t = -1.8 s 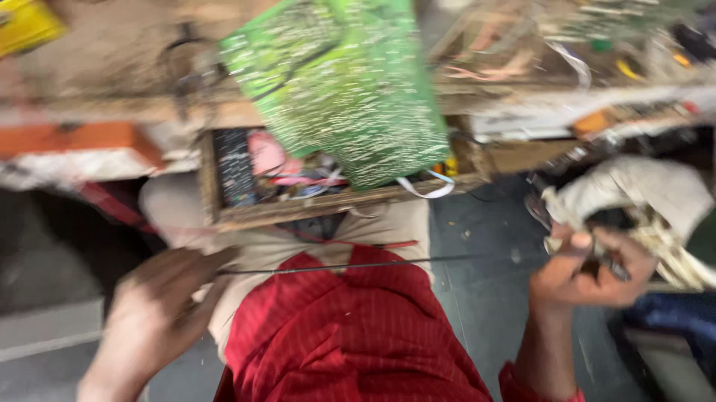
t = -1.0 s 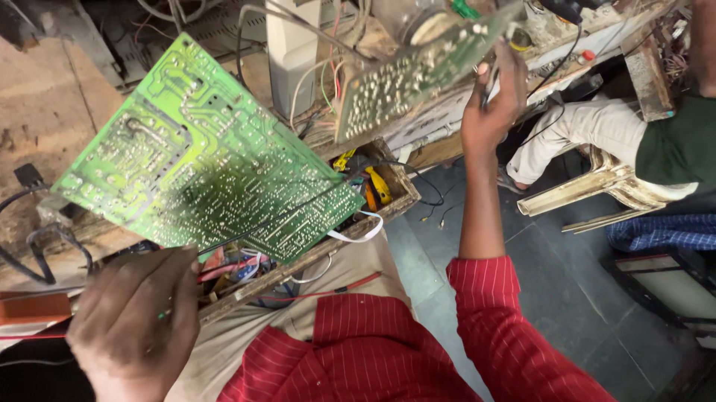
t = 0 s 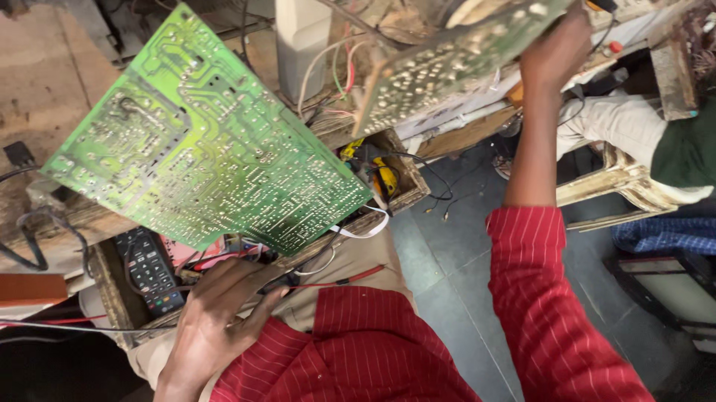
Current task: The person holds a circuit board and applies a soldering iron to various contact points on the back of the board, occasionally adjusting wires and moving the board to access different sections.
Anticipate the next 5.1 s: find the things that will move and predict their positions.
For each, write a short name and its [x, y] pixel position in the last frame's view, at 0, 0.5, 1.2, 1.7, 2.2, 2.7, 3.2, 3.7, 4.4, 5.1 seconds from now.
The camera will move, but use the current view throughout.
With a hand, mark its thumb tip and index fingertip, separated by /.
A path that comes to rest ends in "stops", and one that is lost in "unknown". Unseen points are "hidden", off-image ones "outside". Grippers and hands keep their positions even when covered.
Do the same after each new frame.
large green circuit board: [201, 145] [201, 145] [201, 145] [201, 145] [201, 145] [201, 145] [201, 145] [201, 145] [194, 160] [190, 160]
slim beige soldering iron: [452, 125] [444, 119] [467, 104] hidden hidden hidden hidden [436, 204] [250, 240] [247, 253]
left hand: [279, 292]/[274, 271] [277, 287]/[273, 264] [255, 285]/[251, 270] [238, 282]/[234, 265] [239, 281]/[236, 264] [236, 282]/[235, 264] [238, 280]/[237, 264] [192, 245]/[181, 232] [184, 234]/[160, 206] [189, 227]/[167, 192]
right hand: [540, 11]/outside [415, 116]/[422, 113] [449, 128]/[468, 90] [441, 57]/[454, 61] [429, 56]/[440, 39] [428, 52]/[432, 40] [437, 59]/[450, 39] [417, 181]/[424, 164] [241, 235]/[223, 242] [242, 257]/[230, 244]

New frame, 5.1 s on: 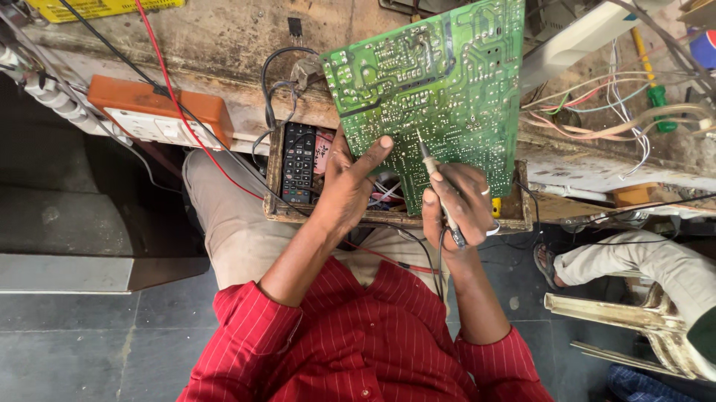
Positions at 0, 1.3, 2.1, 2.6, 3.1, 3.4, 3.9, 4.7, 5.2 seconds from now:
slim beige soldering iron: [440, 186] [428, 180] [430, 180] [431, 179] [437, 179] [434, 182] [433, 181] [402, 166] [402, 167]
left hand: [385, 145]/[373, 112] [386, 144]/[373, 110] [386, 145]/[371, 108] [387, 143]/[372, 108] [387, 144]/[372, 107] [387, 144]/[374, 110] [382, 144]/[369, 111] [336, 124]/[375, 111] [333, 124]/[375, 111]
right hand: [429, 187]/[434, 172] [417, 181]/[419, 173] [421, 181]/[423, 170] [421, 180]/[425, 169] [425, 179]/[433, 167] [423, 185]/[429, 171] [425, 185]/[433, 171] [398, 176]/[386, 168] [401, 176]/[388, 168]

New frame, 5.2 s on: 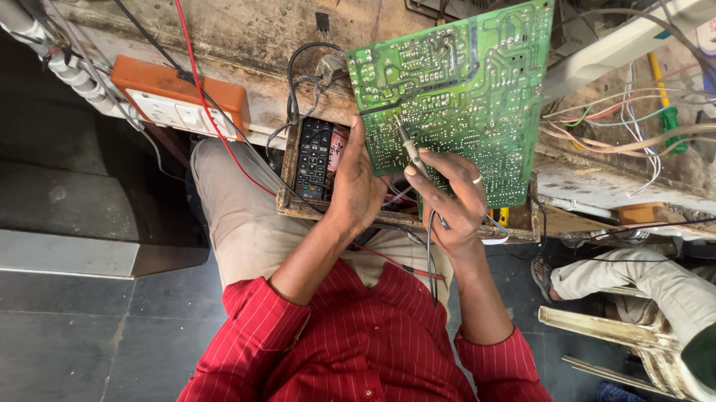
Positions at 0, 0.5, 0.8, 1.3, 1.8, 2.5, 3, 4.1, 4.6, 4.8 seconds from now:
slim beige soldering iron: [420, 168] [427, 165] [449, 179] [471, 172] [467, 160] [457, 161] [464, 167] [473, 163] stops
right hand: [416, 177]/[406, 168] [416, 173]/[420, 163] [438, 180]/[449, 169] [460, 174]/[472, 164] [458, 170]/[460, 163] [460, 192]/[441, 166] [453, 174]/[461, 170] [468, 162]/[480, 151] [471, 163]/[483, 153] [467, 159]/[477, 150]

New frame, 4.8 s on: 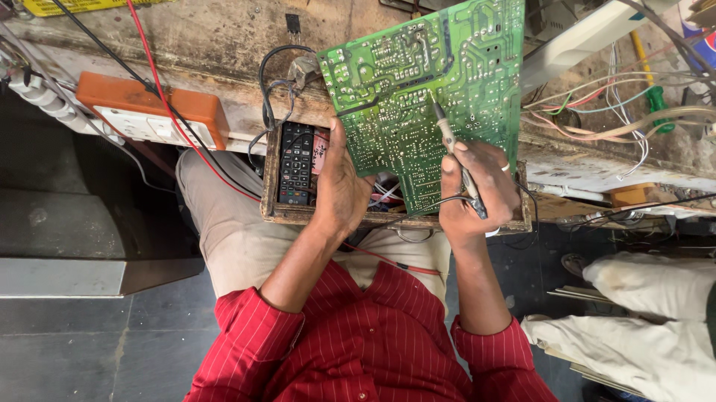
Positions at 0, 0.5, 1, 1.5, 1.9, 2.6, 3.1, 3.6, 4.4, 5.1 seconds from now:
slim beige soldering iron: [455, 154] [453, 158] [451, 159] [447, 158] [452, 167] [479, 179] [477, 168] [508, 120] [508, 106] [524, 98]
right hand: [448, 155]/[459, 145] [447, 161]/[457, 152] [442, 162]/[453, 152] [436, 162]/[439, 158] [444, 169]/[453, 162] [466, 180]/[482, 172] [464, 170]/[480, 165] [495, 138]/[504, 126] [499, 120]/[515, 100] [515, 111]/[535, 91]

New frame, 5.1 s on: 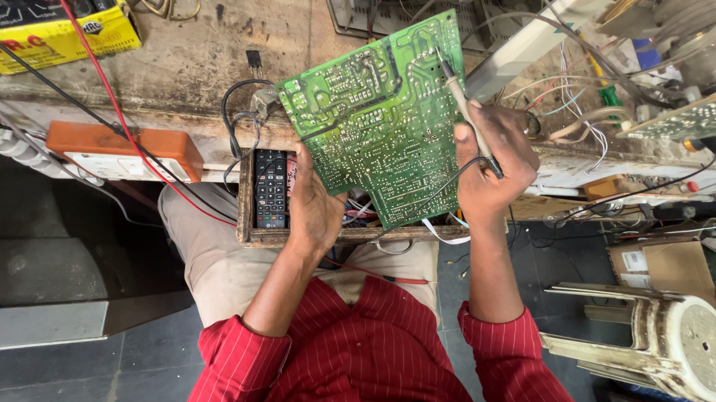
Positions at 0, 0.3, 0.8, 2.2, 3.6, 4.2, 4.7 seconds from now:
left hand: [299, 151]/[333, 129] [300, 150]/[332, 129] [299, 150]/[333, 128] [299, 151]/[331, 128] [342, 169]/[334, 133] [346, 171]/[329, 134] [336, 172]/[313, 133]
right hand: [460, 122]/[474, 103] [458, 128]/[472, 110] [453, 126]/[464, 108] [445, 128]/[453, 111] [713, 156]/[702, 153] outside outside/[702, 248]

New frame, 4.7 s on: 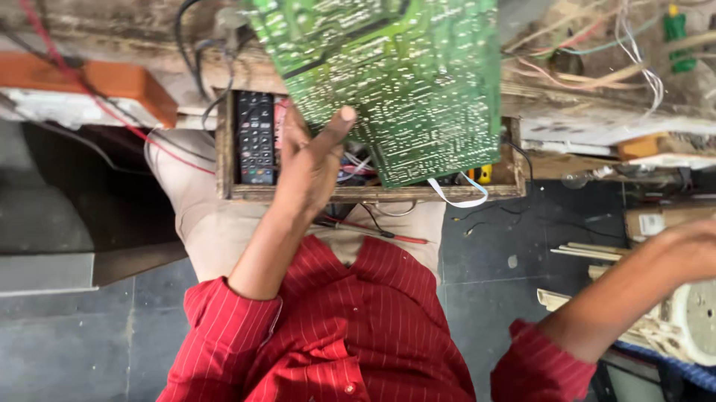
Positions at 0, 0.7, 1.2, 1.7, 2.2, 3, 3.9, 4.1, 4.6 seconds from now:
large green circuit board: [392, 67] [380, 56] stops
black-handled soldering iron: hidden [476, 164] [458, 165] [453, 167] [451, 166] [460, 167] stops
right hand: outside [519, 208]/[538, 188] [496, 216]/[528, 193] [488, 222]/[531, 194] [487, 218]/[524, 194] [497, 224]/[533, 201] [503, 209]/[535, 185] stops

